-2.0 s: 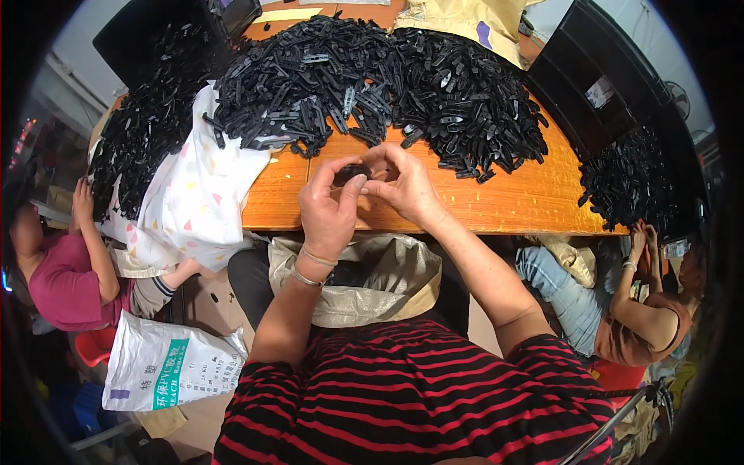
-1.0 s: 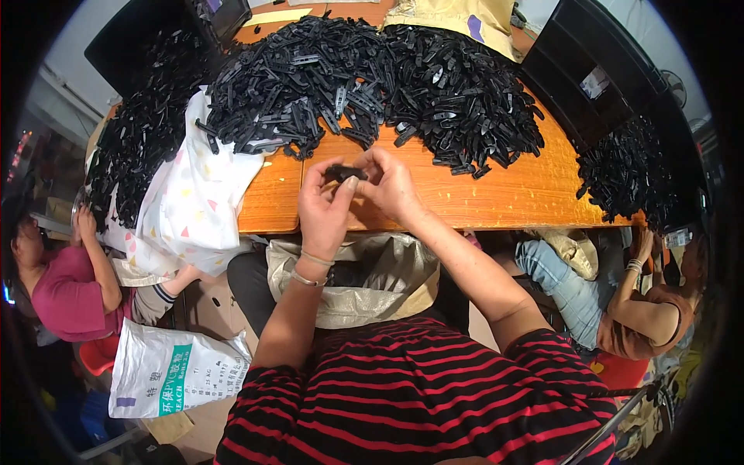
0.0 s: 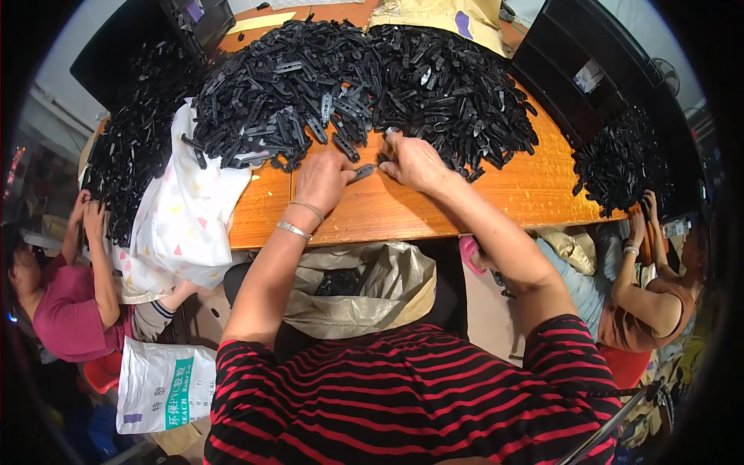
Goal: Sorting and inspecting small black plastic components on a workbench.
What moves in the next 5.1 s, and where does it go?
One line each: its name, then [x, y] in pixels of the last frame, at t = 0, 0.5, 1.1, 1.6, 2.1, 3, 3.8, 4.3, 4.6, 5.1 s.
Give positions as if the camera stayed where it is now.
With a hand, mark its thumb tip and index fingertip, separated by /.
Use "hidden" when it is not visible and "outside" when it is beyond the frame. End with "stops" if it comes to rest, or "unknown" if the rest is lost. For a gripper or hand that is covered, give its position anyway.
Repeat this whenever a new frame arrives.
black plastic clip piece: [362, 173] [358, 168] [348, 167] [342, 182] [341, 194] [341, 196] hidden hidden hidden hidden
black plastic clip piece: [382, 158] [383, 180] [363, 169] [353, 181] [354, 196] [358, 200] hidden hidden hidden hidden
black plastic clip piece: hidden hidden [346, 147] [346, 147] [346, 147] [346, 147] [346, 147] [351, 149] [353, 155] [356, 166]
black plastic clip piece: hidden hidden hidden hidden hidden hidden hidden [400, 166] [388, 173] [379, 160]
left hand: [351, 169]/[349, 167] [352, 175]/[350, 159] [356, 176]/[353, 157] [359, 185]/[352, 166] [354, 192]/[353, 183] [340, 204]/[343, 185] [340, 255]/[347, 244] [341, 148]/[349, 139] [351, 150]/[343, 145] [355, 161]/[353, 152]
right hand: [386, 165]/[390, 149] [395, 177]/[384, 169] [366, 178]/[365, 163] [356, 191]/[361, 169] [349, 206]/[360, 188] [354, 207]/[356, 187] [420, 195]/[424, 184] [411, 166]/[408, 160] [395, 178]/[390, 161] [383, 164]/[381, 154]

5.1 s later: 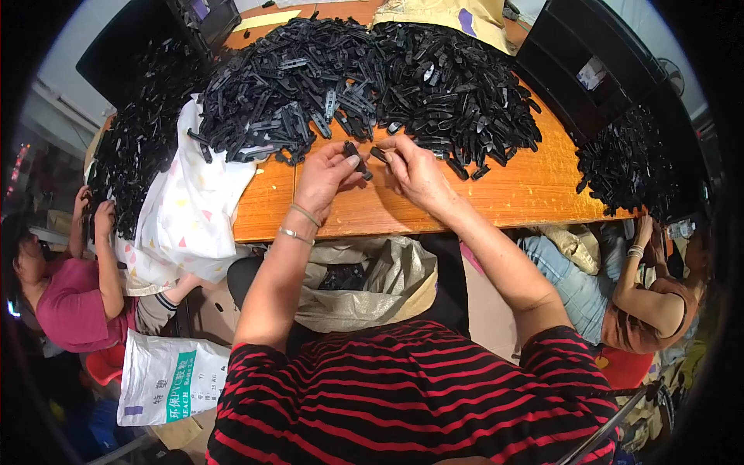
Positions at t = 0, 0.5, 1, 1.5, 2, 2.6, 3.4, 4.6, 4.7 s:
black plastic clip piece: [357, 160] [355, 172] [350, 164] [352, 173] [332, 188] hidden hidden hidden hidden
black plastic clip piece: [380, 155] [381, 160] [365, 168] [364, 173] [339, 188] hidden hidden hidden hidden
black plastic clip piece: hidden hidden hidden hidden hidden [332, 108] [357, 153] [353, 168] [358, 168]
black plastic clip piece: hidden hidden hidden hidden hidden [404, 160] [390, 190] [370, 152] [374, 154]
left hand: [356, 155]/[355, 147] [348, 171]/[347, 159] [353, 172]/[343, 161] [365, 184]/[347, 158] [345, 192]/[338, 176] [338, 130]/[346, 120] [345, 159]/[344, 150] [351, 176]/[352, 156] [352, 176]/[353, 155]
right hand: [384, 158]/[382, 148] [377, 164]/[381, 154] [367, 177]/[369, 160] [365, 181]/[370, 157] [352, 212]/[361, 192] [415, 163]/[417, 153] [394, 198]/[402, 183] [362, 175]/[370, 148] [363, 176]/[371, 149]

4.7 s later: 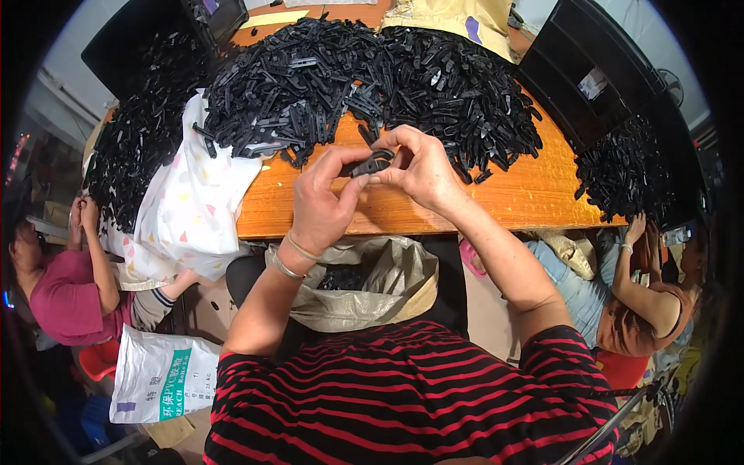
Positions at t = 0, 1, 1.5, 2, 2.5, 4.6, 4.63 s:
black plastic clip piece: [367, 135] [367, 135] [367, 154] [369, 144] [375, 158] hidden hidden
black plastic clip piece: hidden [423, 164] [407, 162] [400, 159] [392, 156] hidden hidden
left hand: [361, 175]/[364, 155] [357, 202]/[360, 195] [367, 144]/[361, 137] [367, 153]/[357, 143] [376, 161]/[372, 142] [357, 120]/[362, 114] [356, 121]/[360, 115]
right hand: [371, 176]/[380, 150] [433, 176]/[432, 164] [412, 170]/[416, 157] [405, 177]/[401, 164] [395, 166]/[398, 155] [399, 126]/[395, 119] [399, 129]/[394, 121]

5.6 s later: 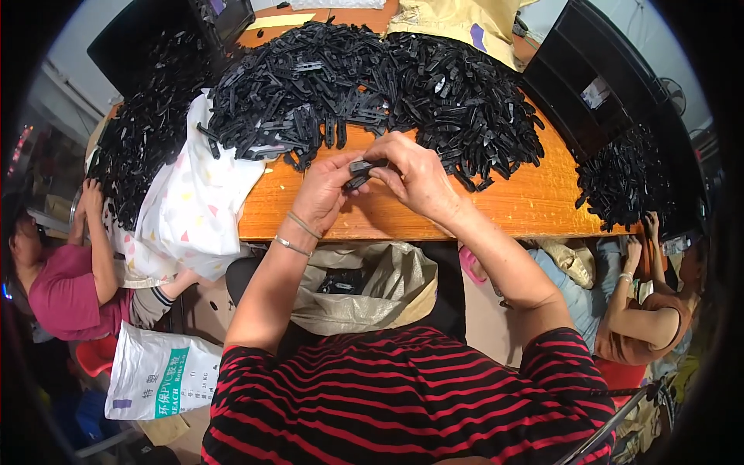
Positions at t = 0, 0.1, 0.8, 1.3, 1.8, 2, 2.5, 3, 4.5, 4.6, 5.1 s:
black plastic clip piece: [357, 180] [357, 178] [350, 164] [346, 169] [346, 180] [342, 180] [336, 217] hidden hidden hidden hidden
black plastic clip piece: [370, 165] [374, 164] [368, 164] [362, 172] [361, 177] [357, 178] [345, 220] hidden hidden hidden hidden
black plastic clip piece: hidden hidden hidden hidden hidden hidden hidden [306, 159] [352, 182] [345, 175] [341, 175]
black plastic clip piece: hidden hidden hidden hidden [402, 148] [402, 148] [402, 148] [392, 154] [369, 173] [360, 176] [352, 180]
left hand: [357, 160]/[369, 155] [356, 162]/[369, 156] [357, 169]/[354, 153] [366, 181]/[354, 150] [359, 187]/[354, 166] [354, 184]/[349, 166] [343, 213]/[347, 208] [310, 163]/[304, 158] [351, 183]/[348, 168] [351, 181]/[348, 166] [356, 186]/[348, 162]
right hand: [382, 168]/[378, 153] [383, 168]/[380, 153] [375, 171]/[376, 157] [371, 179]/[371, 160] [362, 189]/[371, 165] [357, 188]/[366, 164] [361, 218]/[363, 197] [396, 162]/[400, 151] [374, 182]/[377, 169] [366, 181]/[371, 170] [360, 186]/[364, 171]

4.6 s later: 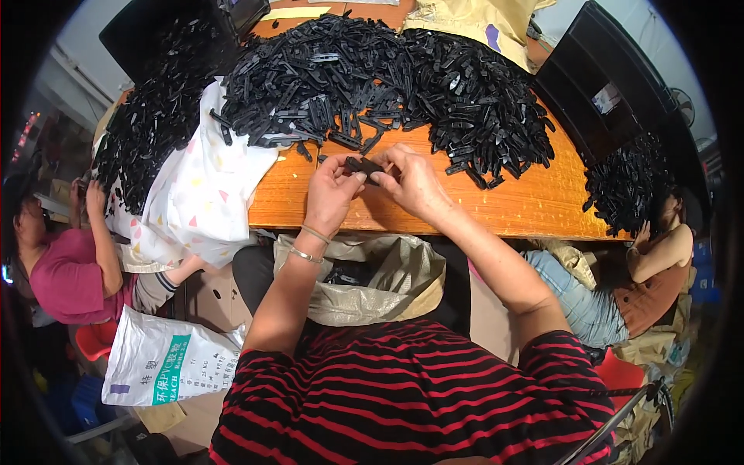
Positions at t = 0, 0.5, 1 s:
right hand: [378, 174]/[383, 162] [372, 178]/[377, 163] [360, 184]/[367, 166]

